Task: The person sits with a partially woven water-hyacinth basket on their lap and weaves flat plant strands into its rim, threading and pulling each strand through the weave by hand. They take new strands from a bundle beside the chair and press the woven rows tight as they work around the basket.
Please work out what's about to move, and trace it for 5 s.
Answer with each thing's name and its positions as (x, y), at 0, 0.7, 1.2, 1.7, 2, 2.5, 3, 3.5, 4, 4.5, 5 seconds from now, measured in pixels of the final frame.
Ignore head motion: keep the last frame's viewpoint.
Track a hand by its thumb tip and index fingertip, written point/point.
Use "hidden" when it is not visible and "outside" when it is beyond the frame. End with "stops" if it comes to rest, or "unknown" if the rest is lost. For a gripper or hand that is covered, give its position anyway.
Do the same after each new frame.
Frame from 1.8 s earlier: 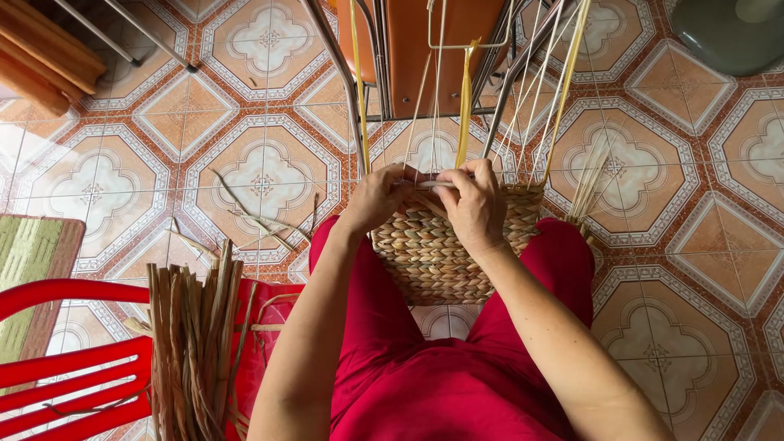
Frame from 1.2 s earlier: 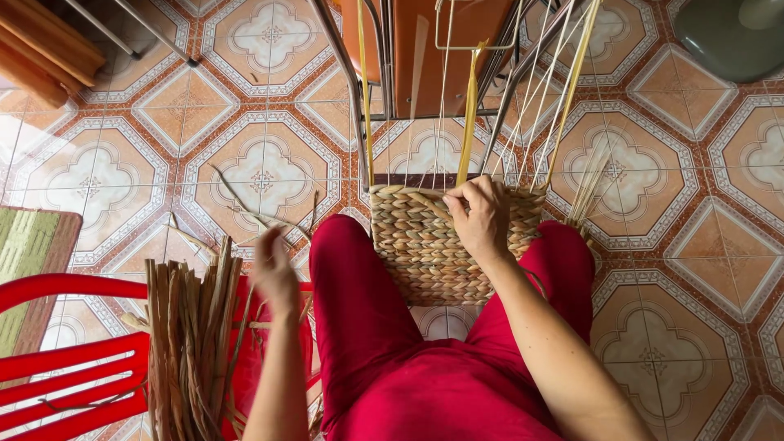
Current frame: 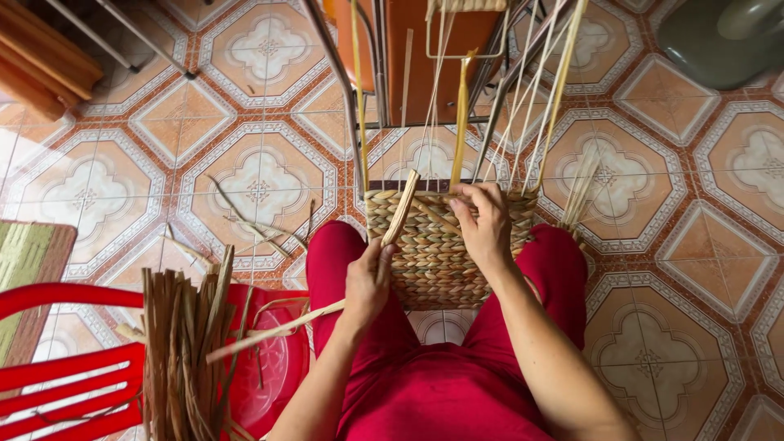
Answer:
long pale water-hyacinth strand: (358, 295) (610, 246) (526, 219) (512, 207) (518, 220) (535, 215) (536, 236) (490, 224) (510, 221) (519, 163) (519, 186)
thin brown water-hyacinth strand: (431, 214) (471, 225) (454, 212) (450, 203) (448, 197) (444, 189) (471, 122) (454, 192) (465, 207) (478, 223) (491, 243)
left hand: (388, 247)/(392, 250) (401, 200)/(400, 185) (413, 191)/(410, 183) (412, 203)/(406, 199) (412, 188)/(404, 186) (426, 193)/(425, 184) (421, 175)/(421, 175) (422, 179)/(422, 173) (430, 177)/(428, 176) (430, 188)/(423, 183) (452, 174)/(446, 177)
right hand: (450, 201)/(453, 192) (690, 166)/(695, 155) (460, 200)/(460, 199) (420, 193)/(420, 178) (420, 192)/(427, 184) (452, 188)/(456, 185) (440, 189)/(438, 189) (469, 192)/(488, 190) (452, 212)/(460, 197) (455, 196)/(448, 189) (476, 193)/(468, 190)

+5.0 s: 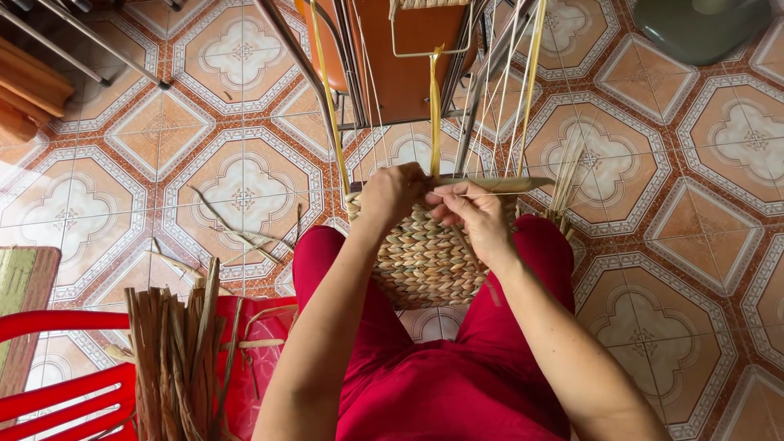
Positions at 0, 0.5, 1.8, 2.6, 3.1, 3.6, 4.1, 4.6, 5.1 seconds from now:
long pale water-hyacinth strand: (496, 185) (500, 209) (499, 212) (491, 210) (492, 211) (476, 208) (481, 210) (479, 234) (621, 156)
thin brown water-hyacinth strand: (472, 245) (465, 245) (456, 124) (450, 115) (416, 151) (463, 161) (512, 196) (505, 200) (480, 201)
left hand: (428, 178)/(423, 181) (413, 191)/(408, 180) (425, 182)/(415, 193) (419, 170)/(420, 173) (429, 174)/(421, 180) (424, 182)/(426, 184) (420, 188)/(418, 179) (419, 198)/(434, 181) (442, 186)/(440, 178)
right hand: (453, 196)/(444, 194) (439, 191)/(445, 190) (431, 178)/(431, 173) (444, 165)/(434, 146) (430, 158)/(425, 149) (448, 171)/(447, 163) (484, 194)/(479, 192) (478, 241)/(482, 219) (499, 187)/(509, 185)

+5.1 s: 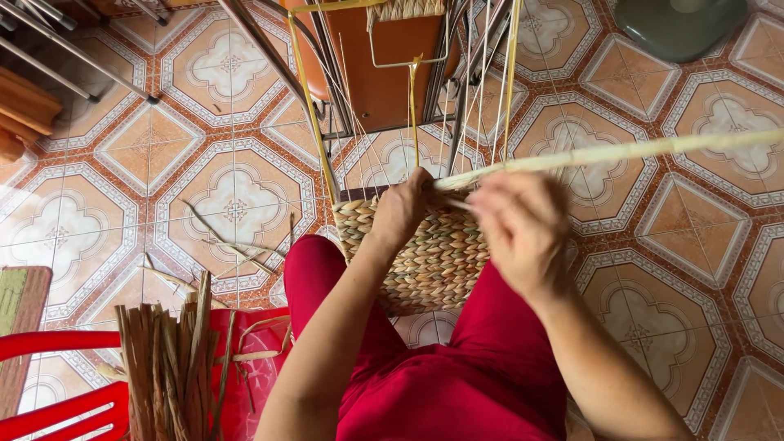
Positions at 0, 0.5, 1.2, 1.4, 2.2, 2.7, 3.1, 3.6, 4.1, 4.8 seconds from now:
long pale water-hyacinth strand: (600, 153) (479, 139) (483, 204) (484, 198) (496, 206) (489, 210) (483, 215) (475, 217) (470, 212) (469, 212)
thin brown water-hyacinth strand: (459, 205) (456, 219) (475, 242) (468, 240) (484, 156) (478, 165) (483, 182) (475, 195) (468, 191) (464, 191)
left hand: (427, 190)/(424, 182) (422, 186)/(421, 184) (434, 191)/(434, 183) (432, 182)/(436, 181) (442, 187)/(435, 193) (438, 181)/(436, 184) (444, 181)/(440, 184) (417, 189)/(423, 181) (373, 235)/(382, 203) (201, 357)/(189, 358)
right hand: (477, 190)/(487, 187) (460, 177)/(453, 175) (473, 192)/(475, 167) (481, 203)/(486, 203) (460, 190)/(461, 188) (458, 185)/(456, 181) (457, 201)/(456, 193) (478, 195)/(485, 200) stops

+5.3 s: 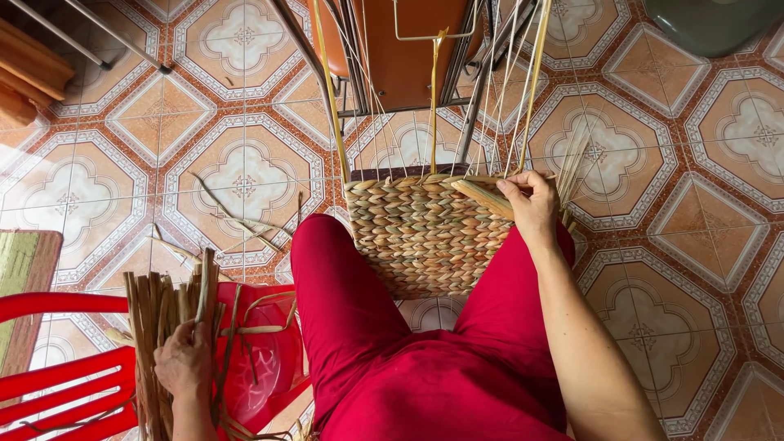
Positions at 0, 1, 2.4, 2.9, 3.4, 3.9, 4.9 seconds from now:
long pale water-hyacinth strand: (488, 200) (488, 201) (495, 176) (465, 95) (473, 259) (546, 312) (570, 299)
thin brown water-hyacinth strand: (484, 179) (485, 180) hidden hidden hidden (457, 158) (463, 133)
left hand: (202, 324)/(193, 323) (181, 279)/(186, 279) (439, 219)/(455, 201) (431, 161)/(418, 170) (436, 239)/(442, 232) (429, 174)/(408, 149) (430, 200)/(425, 194)
right hand: (502, 183)/(508, 186) (502, 182)/(510, 186) (490, 185)/(496, 177) (452, 181)/(460, 179) (448, 150)/(450, 149) (457, 146)/(447, 140) (449, 197)/(445, 189)

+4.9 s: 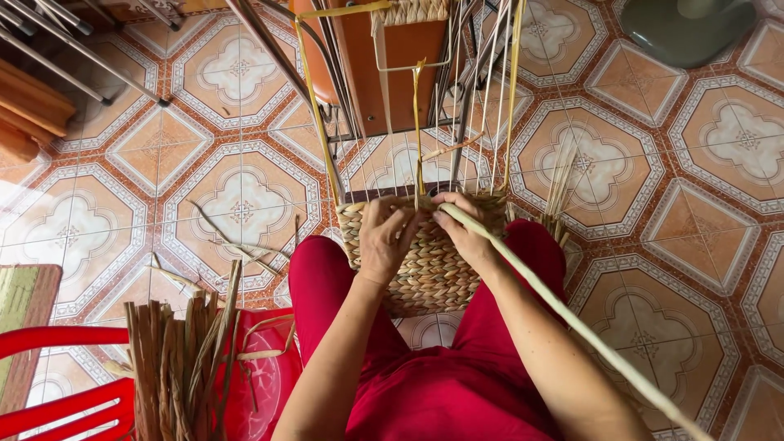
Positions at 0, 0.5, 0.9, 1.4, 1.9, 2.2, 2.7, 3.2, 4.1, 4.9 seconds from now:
long pale water-hyacinth strand: (557, 306) (597, 273) (598, 263) (554, 301) (473, 347) (450, 343) (423, 360) (423, 360) (512, 327) (524, 299)
thin brown water-hyacinth strand: (447, 149) (412, 187) (413, 243) (435, 243) (451, 261) (460, 273) (464, 256) (399, 234) (424, 245) (424, 245)
left hand: (418, 215)/(412, 210) (402, 228)/(411, 225) (406, 265)/(428, 267) (396, 201)/(386, 201) (379, 228)/(375, 230) (393, 259)/(408, 239) (379, 196)/(380, 192) (376, 197)/(377, 190) (377, 202)/(376, 187) (385, 204)/(382, 199)
right hand: (437, 211)/(433, 203) (451, 195)/(445, 193) (453, 196)/(447, 193) (438, 188)/(432, 185) (419, 204)/(428, 204) (422, 199)/(430, 200) (424, 203)/(425, 205) (408, 187)/(395, 185) (444, 217)/(437, 221) (457, 276)/(458, 276)

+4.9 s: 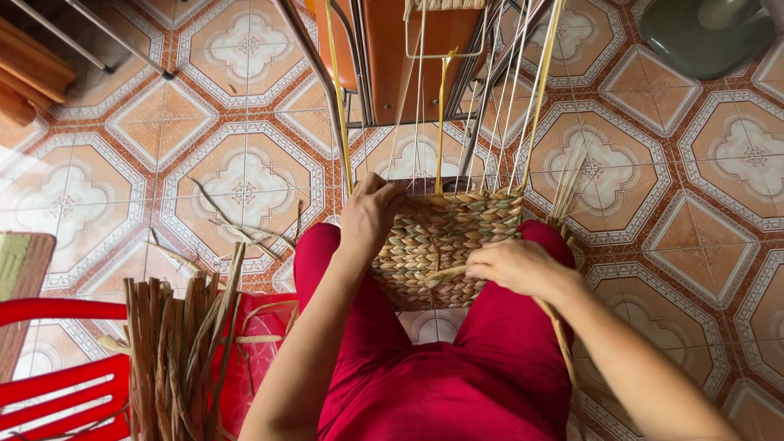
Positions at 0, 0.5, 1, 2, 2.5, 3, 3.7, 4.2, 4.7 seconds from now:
long pale water-hyacinth strand: (539, 300) (487, 306) stops
long tan water-hyacinth strand: hidden hidden hidden hidden hidden hidden (261, 342) (353, 293) hidden
left hand: (402, 195)/(399, 190) (369, 185)/(371, 177) (154, 347)/(143, 357) (146, 369)/(150, 370) (122, 361)/(125, 357) (122, 384)/(140, 378) (289, 253)/(302, 248) (412, 216)/(411, 219) (397, 186)/(397, 177)
right hand: (471, 273)/(471, 273) (433, 200)/(443, 200) (429, 207)/(441, 208) (430, 206)/(442, 207) (432, 206)/(444, 207) (430, 207)/(443, 208) (433, 208)/(444, 208) (469, 187)/(463, 188) unknown

